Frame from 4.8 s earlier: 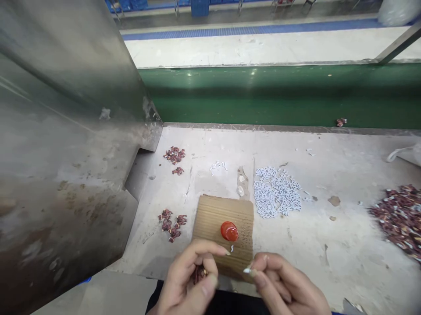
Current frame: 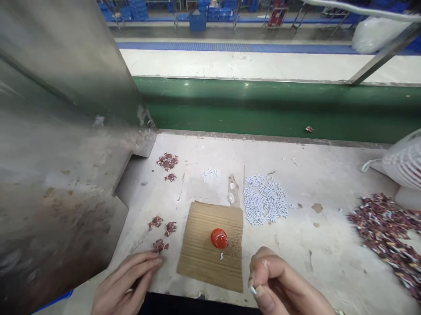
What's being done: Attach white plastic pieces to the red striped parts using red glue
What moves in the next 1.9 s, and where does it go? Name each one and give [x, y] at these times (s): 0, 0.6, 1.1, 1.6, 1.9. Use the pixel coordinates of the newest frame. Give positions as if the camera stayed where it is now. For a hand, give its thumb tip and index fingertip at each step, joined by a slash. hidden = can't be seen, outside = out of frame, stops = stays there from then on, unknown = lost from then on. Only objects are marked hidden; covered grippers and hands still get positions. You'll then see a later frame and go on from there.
red striped part: hidden hidden hidden [183, 270] [167, 273]
small white plastic piece: hidden hidden hidden [241, 269] [233, 246]
left hand: [149, 268]/[159, 262] outside outside [188, 277]/[196, 255] [181, 270]/[178, 257]

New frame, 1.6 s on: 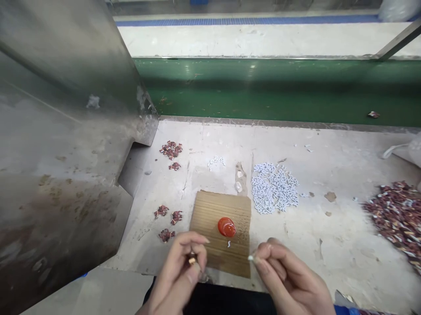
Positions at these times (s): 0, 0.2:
red striped part: [192, 259] [175, 260]
small white plastic piece: [251, 258] [242, 235]
left hand: [197, 266]/[205, 244] [189, 258]/[185, 245]
right hand: [253, 251]/[249, 255] [253, 241]/[245, 238]

